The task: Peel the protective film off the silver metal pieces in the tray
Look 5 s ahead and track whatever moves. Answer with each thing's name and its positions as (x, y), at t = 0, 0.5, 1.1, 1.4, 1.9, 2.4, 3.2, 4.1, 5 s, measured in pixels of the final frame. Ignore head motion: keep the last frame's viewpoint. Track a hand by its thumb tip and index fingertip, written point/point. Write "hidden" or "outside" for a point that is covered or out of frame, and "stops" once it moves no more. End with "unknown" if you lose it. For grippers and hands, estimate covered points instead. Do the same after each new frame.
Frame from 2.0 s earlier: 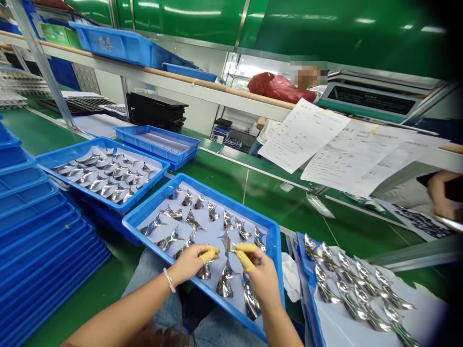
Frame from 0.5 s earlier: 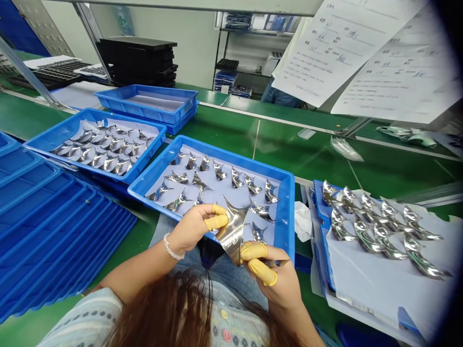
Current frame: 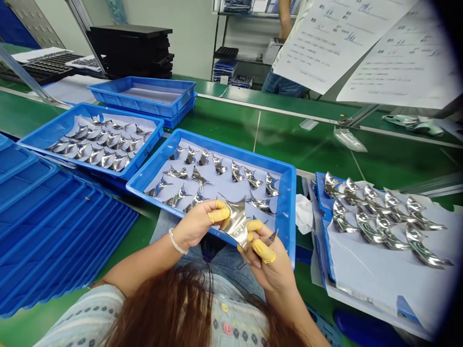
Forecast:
curved silver metal piece: (237, 221) (236, 223) (239, 216) (233, 189) stops
curved silver metal piece: (200, 177) (200, 177) (200, 177) (200, 177) (197, 176) (202, 188) (256, 238) (240, 221) (232, 209)
thin metal pick tool: (266, 243) (260, 241) (262, 233) (264, 217) (267, 204) hidden hidden (267, 243) (260, 234)
left hand: (233, 211)/(224, 218) (231, 215)/(226, 221) (227, 211)/(224, 217) (206, 199)/(208, 198) (206, 196)/(207, 188) (212, 192)/(212, 189) (236, 240)/(237, 233) (230, 207)/(224, 216) (227, 204)/(222, 206)
right hand: (255, 237)/(246, 232) (250, 242)/(242, 241) (251, 226)/(246, 230) (240, 199)/(237, 198) (238, 200)/(239, 196) (239, 208)/(235, 202) (245, 243)/(240, 236) (251, 251)/(245, 250) (252, 230)/(242, 228)

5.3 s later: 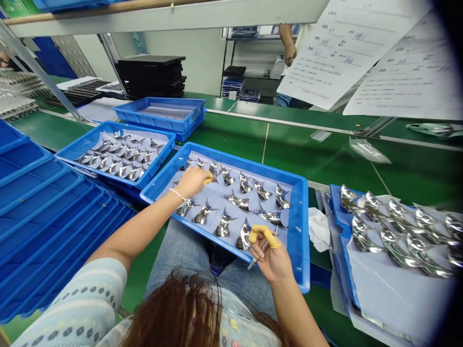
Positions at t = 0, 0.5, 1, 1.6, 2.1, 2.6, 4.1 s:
curved silver metal piece: (183, 183) (183, 183) (183, 186) (202, 191) (266, 232) (256, 242) (245, 228)
thin metal pick tool: (263, 247) (262, 250) (261, 250) (259, 250) (274, 253) hidden (268, 256)
left hand: (207, 180)/(209, 181) (202, 185)/(204, 183) (194, 191)/(196, 185) (210, 195)/(212, 193) (238, 245)/(243, 241) (243, 250)/(239, 249) (241, 225)/(235, 226)
right hand: (263, 229)/(253, 228) (260, 231)/(251, 233) (259, 232)/(251, 232) (253, 230)/(243, 234) (268, 246)/(258, 243) (247, 261)/(244, 263) (256, 256)/(249, 256)

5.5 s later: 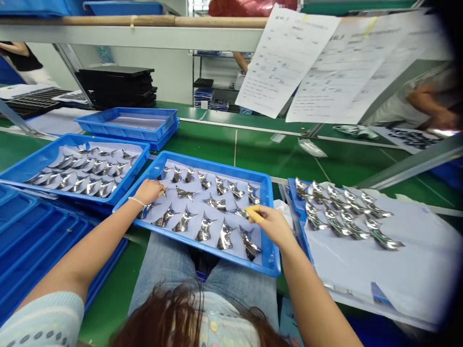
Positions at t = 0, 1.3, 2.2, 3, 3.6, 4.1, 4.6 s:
curved silver metal piece: (252, 196) (227, 236) (240, 231) (327, 250) (323, 251) (322, 253) (314, 256)
thin metal pick tool: hidden (246, 250) (271, 257) hidden hidden hidden hidden
left hand: (163, 191)/(164, 192) (217, 247)/(219, 244) (218, 227)/(219, 219) (216, 226)/(218, 223) (215, 228)/(219, 224) stops
right hand: (249, 211)/(245, 213) (227, 250)/(227, 254) (247, 249)/(245, 249) (333, 274)/(329, 275) (330, 269)/(336, 269) (333, 274)/(336, 278) (235, 200)/(239, 199)

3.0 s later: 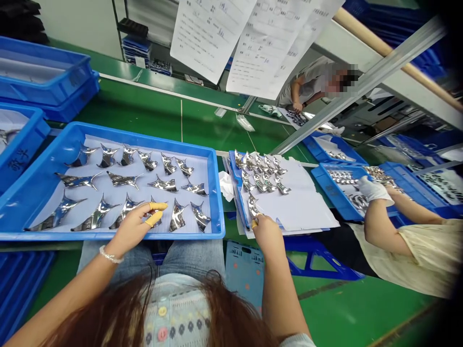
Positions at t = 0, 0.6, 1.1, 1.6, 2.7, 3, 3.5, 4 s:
curved silver metal piece: (253, 206) (251, 208) (251, 210) (247, 216) stops
curved silver metal piece: (184, 167) (184, 167) (184, 167) (180, 168) (173, 230) (170, 225) (150, 232) (155, 227)
thin metal pick tool: hidden hidden hidden hidden hidden hidden (194, 246) (189, 232)
left hand: (162, 213)/(165, 207) (161, 215)/(167, 208) (162, 217)/(167, 211) (160, 216)/(166, 212) (155, 251)/(165, 247) (157, 240)/(161, 242) (152, 218)/(149, 226) (153, 212)/(151, 225)
right hand: (256, 221)/(254, 222) (255, 218)/(258, 217) (256, 222)/(258, 223) (183, 179)/(187, 177) (175, 241)/(176, 241) (173, 241)/(175, 243) (180, 254)/(173, 267) (178, 241)/(175, 243)

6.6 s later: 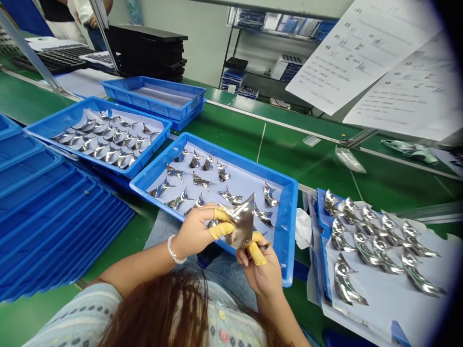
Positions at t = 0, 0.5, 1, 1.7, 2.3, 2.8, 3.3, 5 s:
curved silver metal piece: (242, 222) (255, 240) (235, 229) (237, 226) (244, 221) (248, 181) (252, 184) (252, 184)
curved silver metal piece: (223, 172) (223, 172) (223, 172) (223, 172) (223, 172) (223, 172) (218, 171) (246, 236)
thin metal pick tool: (263, 249) (261, 257) (259, 266) (255, 254) (269, 241) (271, 197) hidden hidden
left hand: (235, 226)/(231, 229) (241, 246)/(236, 248) (232, 219)/(221, 224) (234, 224)/(227, 225) (232, 215)/(229, 218) (228, 228)/(228, 226) (228, 230)/(227, 225) (237, 245)/(234, 244)
right hand: (250, 241)/(245, 244) (243, 251)/(238, 253) (241, 264)/(230, 267) (244, 254)/(234, 253) (262, 231)/(257, 241) (247, 192)/(248, 192) (221, 180)/(221, 182) (232, 262)/(231, 258)

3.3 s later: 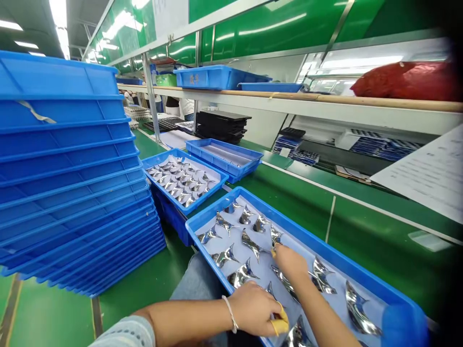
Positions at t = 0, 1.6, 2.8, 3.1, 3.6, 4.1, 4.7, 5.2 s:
curved silver metal piece: (276, 238) outside outside (325, 342) (321, 345) (313, 323) (305, 312) (301, 250)
thin metal pick tool: hidden hidden hidden hidden outside outside outside (331, 284)
left hand: (285, 332)/(282, 321) outside outside (312, 329)/(291, 325) (306, 311)/(287, 320) (307, 307)/(289, 313) (289, 294)/(280, 303) (279, 289)/(282, 294)
right hand: (277, 250)/(276, 252) outside outside outside outside outside outside (294, 259)/(294, 256)

